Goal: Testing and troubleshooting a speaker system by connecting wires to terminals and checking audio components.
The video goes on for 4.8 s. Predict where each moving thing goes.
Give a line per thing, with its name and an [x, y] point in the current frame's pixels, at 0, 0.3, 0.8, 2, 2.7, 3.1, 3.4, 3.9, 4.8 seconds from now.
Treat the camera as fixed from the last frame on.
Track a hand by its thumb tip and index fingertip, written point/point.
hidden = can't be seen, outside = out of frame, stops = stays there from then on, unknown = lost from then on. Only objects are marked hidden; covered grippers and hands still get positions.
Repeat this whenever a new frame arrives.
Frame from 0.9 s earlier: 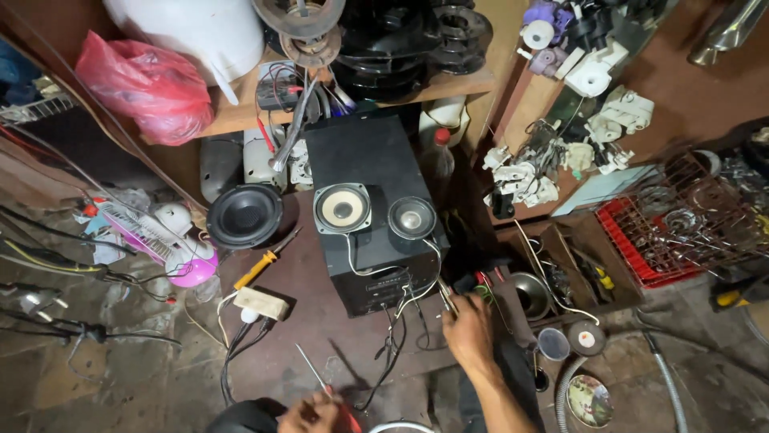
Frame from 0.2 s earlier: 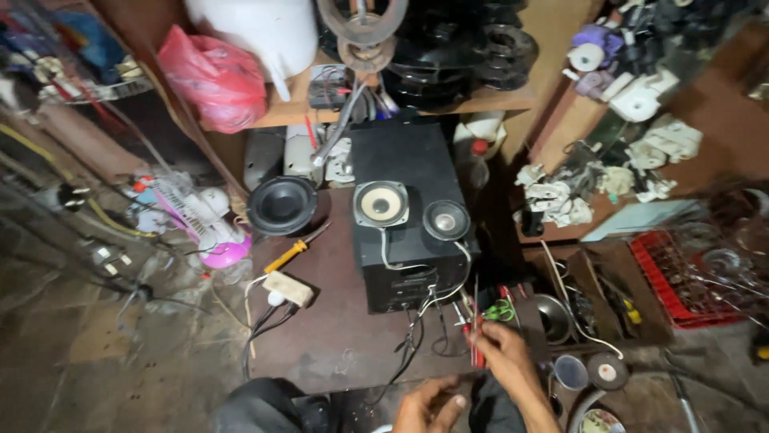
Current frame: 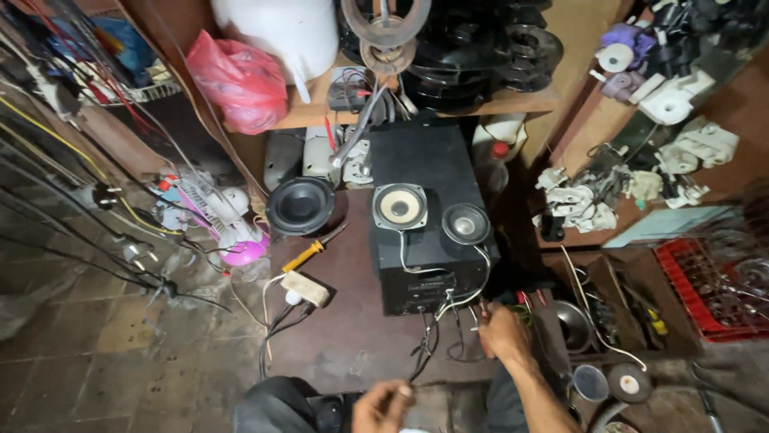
black subwoofer box with two small wired speakers: [429, 214] [429, 214] [416, 191] [424, 208] [418, 236] [413, 262] [412, 271] [412, 274] [390, 276]
red-handled screwdriver: [484, 313] [473, 333] [473, 333] hidden hidden hidden hidden hidden hidden
left hand: [405, 393]/[406, 388] [340, 298]/[354, 290] [358, 261]/[362, 222] [389, 263]/[369, 251] [340, 283]/[330, 262] [304, 263]/[311, 241] [294, 269]/[308, 247] [294, 261]/[307, 241] [291, 248]/[295, 226]
right hand: [486, 322]/[484, 322] [483, 296]/[487, 295] [493, 214]/[476, 209] [454, 132]/[441, 117] [482, 176]/[481, 153] [489, 228]/[514, 212] [487, 280]/[511, 252] [477, 303]/[504, 276] [509, 291]/[502, 278]

